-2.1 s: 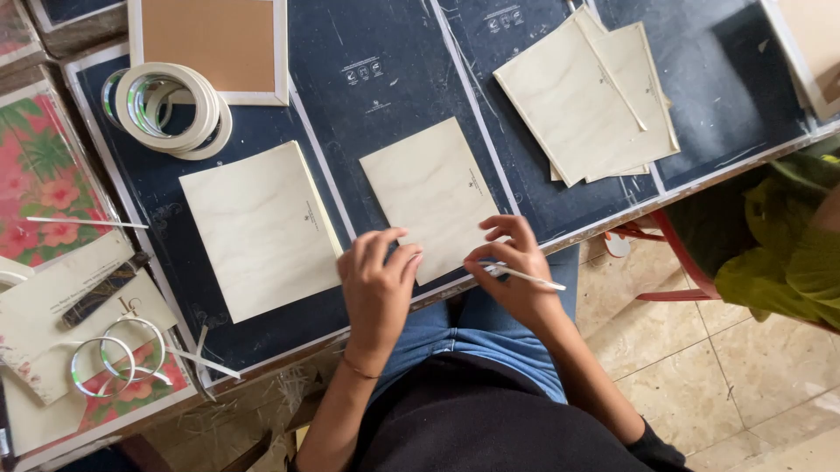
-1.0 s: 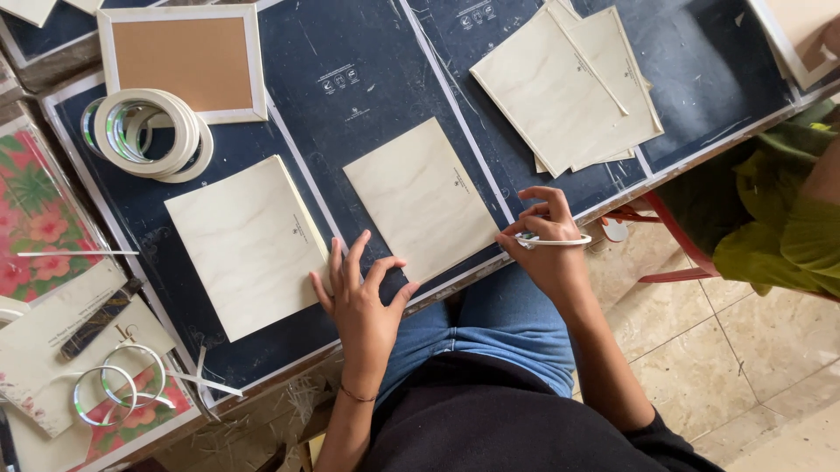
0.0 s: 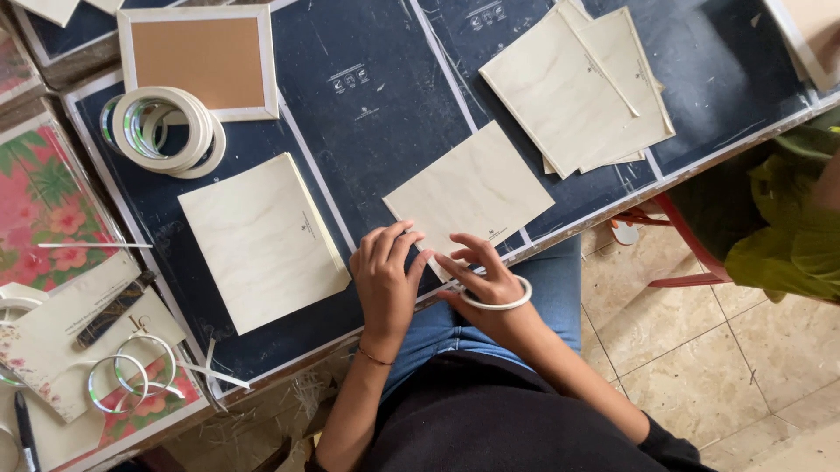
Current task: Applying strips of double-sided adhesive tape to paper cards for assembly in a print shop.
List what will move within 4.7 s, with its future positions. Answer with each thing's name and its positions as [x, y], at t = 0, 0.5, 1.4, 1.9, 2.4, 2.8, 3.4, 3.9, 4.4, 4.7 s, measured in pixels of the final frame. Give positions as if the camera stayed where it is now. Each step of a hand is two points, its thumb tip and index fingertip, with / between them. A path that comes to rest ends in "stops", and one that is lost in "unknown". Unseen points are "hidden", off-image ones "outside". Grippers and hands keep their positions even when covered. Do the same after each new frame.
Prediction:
thin white double-sided tape roll: [497, 294] [512, 277] [607, 204] [569, 230] [512, 289] [525, 290] [517, 274] [535, 262] [592, 210] [584, 209]
cream marbled paper card: [469, 199] [469, 200] [470, 200] [464, 193] [456, 191] [450, 191] stops
left hand: [432, 253]/[422, 237] [444, 276]/[422, 238] [449, 280]/[424, 241] [419, 247]/[390, 214] [454, 257]/[442, 239] [455, 270]/[437, 238] [458, 276]/[440, 240] stops
right hand: [439, 291]/[436, 258] [455, 269]/[467, 268] [551, 203]/[561, 198] [533, 224]/[537, 227] [458, 276]/[459, 247] [479, 273]/[479, 268] [468, 268]/[477, 266] [482, 253]/[487, 252] [535, 205]/[551, 203] [530, 207]/[548, 207]

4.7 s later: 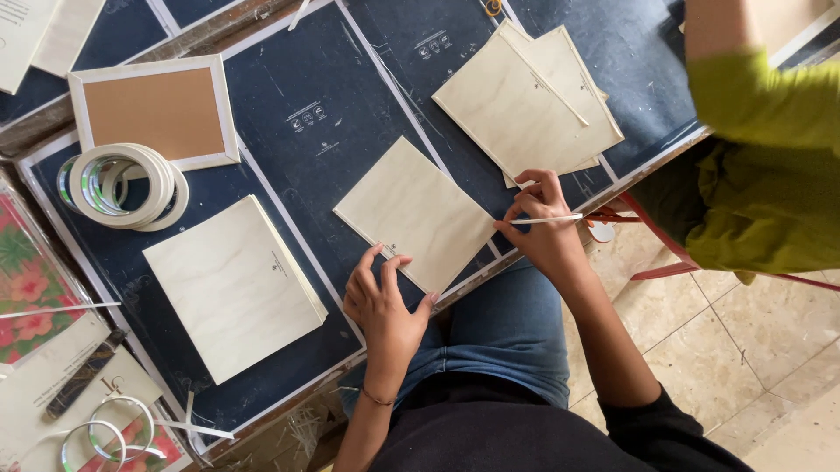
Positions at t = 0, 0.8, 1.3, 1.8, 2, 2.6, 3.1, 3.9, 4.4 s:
thin white double-sided tape roll: [546, 219] [453, 307] [469, 291] [463, 282] [507, 249] [542, 206] [499, 230] [531, 305] [611, 193]
cream marbled paper card: [415, 216] [423, 214] [422, 216] [424, 215] [421, 215] [419, 215] [375, 237] [422, 277] [534, 113]
left hand: [436, 298]/[409, 263] [395, 273]/[381, 262] [404, 295]/[381, 263] [412, 296]/[382, 263] [411, 296]/[382, 263] [402, 295]/[375, 262] [450, 254]/[435, 217] [488, 355]/[479, 285] [314, 359]/[249, 300]
right hand: [495, 222]/[512, 220] [407, 304]/[408, 302] [417, 289]/[423, 287] [415, 279]/[424, 279] [456, 248]/[459, 247] [494, 215]/[505, 208] [464, 245]/[469, 241] [485, 295]/[494, 278] [570, 160]/[601, 148]

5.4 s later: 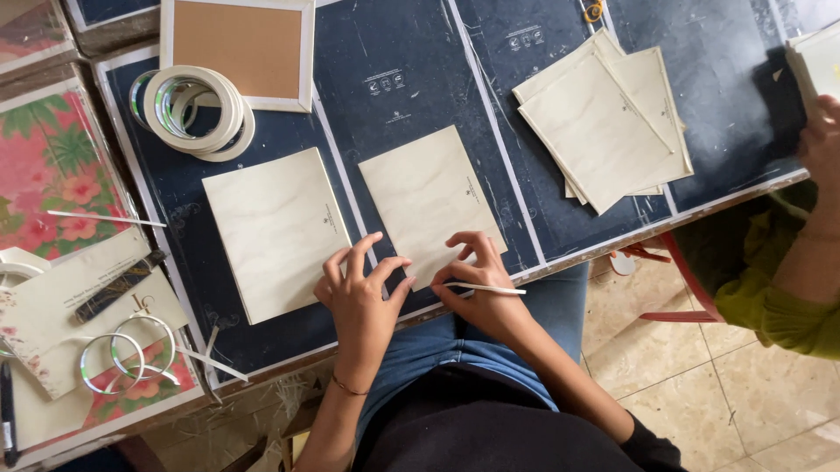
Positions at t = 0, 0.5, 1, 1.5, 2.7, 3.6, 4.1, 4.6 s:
thin white double-sided tape roll: [484, 287] [471, 292] [560, 254] [531, 279] [511, 277] [569, 237] [508, 295] [528, 292]
cream marbled paper card: [430, 207] [432, 205] [432, 207] [457, 206] [467, 201] [462, 196] [510, 204] [480, 203]
left hand: [410, 279]/[405, 266] [414, 290]/[405, 267] [414, 289]/[405, 269] [415, 269]/[405, 252] [454, 285]/[435, 262] [434, 252]/[427, 239] [457, 252]/[458, 246] [464, 269]/[457, 266]
right hand: [432, 288]/[439, 281] [422, 288]/[429, 284] [505, 249]/[516, 247] [493, 277]/[504, 276] [466, 260]/[473, 263] [524, 235]/[530, 236] [457, 280]/[461, 249] [479, 276]/[479, 267]

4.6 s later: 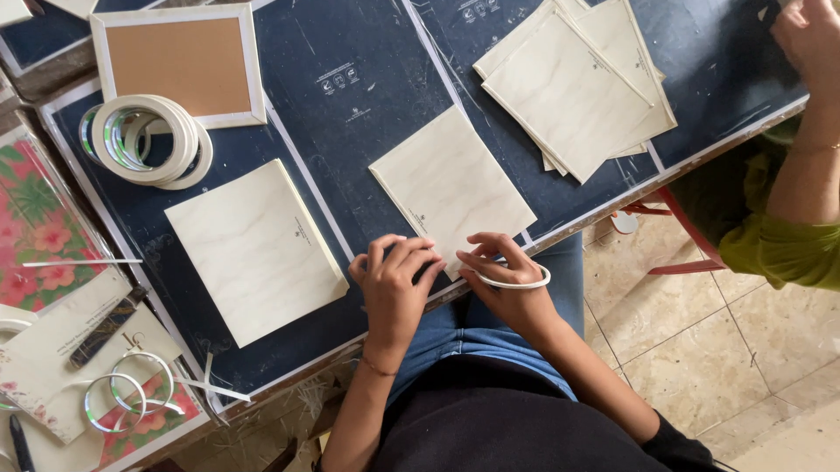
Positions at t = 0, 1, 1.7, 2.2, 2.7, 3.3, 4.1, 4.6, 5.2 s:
thin white double-sided tape roll: [512, 277] [513, 267] [578, 214] [472, 266] [488, 252] [543, 216] [546, 193] [554, 225] [582, 292]
cream marbled paper card: [451, 191] [451, 190] [448, 193] [452, 190] [454, 193] [450, 193] [417, 207] [406, 213] [405, 213]
left hand: [446, 261]/[438, 260] [459, 277]/[440, 262] [456, 280]/[430, 261] [426, 255]/[415, 246] [429, 273]/[414, 246] [434, 275]/[414, 250] [432, 259]/[413, 230] [478, 237]/[463, 213] [491, 233]/[459, 195]
right hand: [461, 267]/[459, 259] [465, 264]/[470, 261] [532, 222]/[541, 217] [429, 272]/[426, 264] [442, 265]/[447, 262] [491, 227]/[496, 225] [499, 225]/[512, 221] [508, 227]/[507, 221] [525, 260]/[529, 257]

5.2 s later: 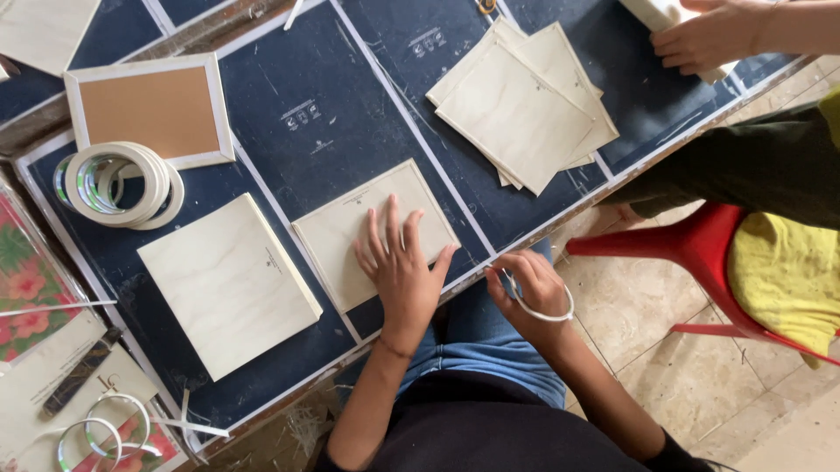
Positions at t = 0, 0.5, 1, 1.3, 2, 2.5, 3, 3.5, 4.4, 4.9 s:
thin white double-sided tape roll: [542, 298] [590, 235] [558, 228] [511, 267] [455, 291] [526, 256] [527, 246] [494, 287] [459, 299] [457, 300]
cream marbled paper card: [375, 236] [482, 174] [507, 96] stops
cream marbled paper card: [227, 286] [224, 290] [303, 265] [399, 217] [407, 215] [406, 216] [407, 218] [421, 221] [431, 216] [432, 215]
left hand: [454, 248]/[420, 215] [361, 305]/[316, 266] [336, 326]/[327, 301] [450, 278]/[435, 253] [399, 296]/[387, 278] [400, 299]/[386, 278] [401, 300]/[389, 279] [415, 284]/[402, 263] [412, 286]/[407, 266] [408, 282]/[405, 264]
right hand: [487, 272]/[490, 268] [543, 211]/[574, 201] [516, 207]/[526, 194] [454, 254]/[455, 246] [408, 294]/[415, 290] [474, 252]/[484, 248] [480, 252]/[489, 247] [456, 290]/[465, 286] [413, 298]/[421, 291] [416, 295]/[422, 290]

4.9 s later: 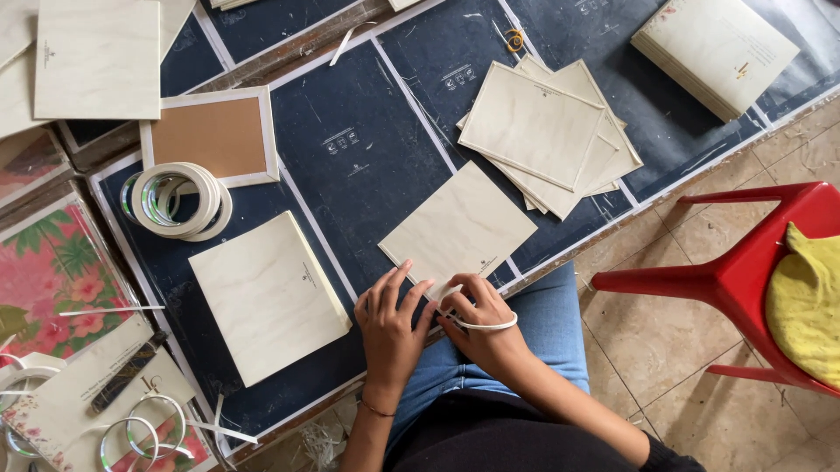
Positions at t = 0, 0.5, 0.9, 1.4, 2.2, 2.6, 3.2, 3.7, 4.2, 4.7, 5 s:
thin white double-sided tape roll: [482, 319] [482, 320] [479, 322] [478, 322] [500, 329] [500, 339] [495, 317] [490, 313] [577, 246] [584, 228] [568, 241]
left hand: [434, 299]/[432, 282] [432, 299]/[431, 283] [431, 298]/[430, 282] [430, 298]/[430, 282] [435, 304]/[426, 282] [436, 309]/[425, 283] [439, 315]/[423, 283] [445, 313]/[424, 283] [443, 318]/[420, 284] [440, 318]/[420, 284] [414, 296]/[404, 273]
right hand: [442, 313]/[448, 308] [440, 317]/[447, 309] [438, 316]/[445, 307] [437, 315]/[444, 307] [454, 316]/[448, 307] [450, 319]/[451, 303] [448, 308]/[454, 306] [445, 302]/[451, 302] [524, 248]/[532, 243] [534, 235]/[541, 232] [526, 244]/[536, 244]

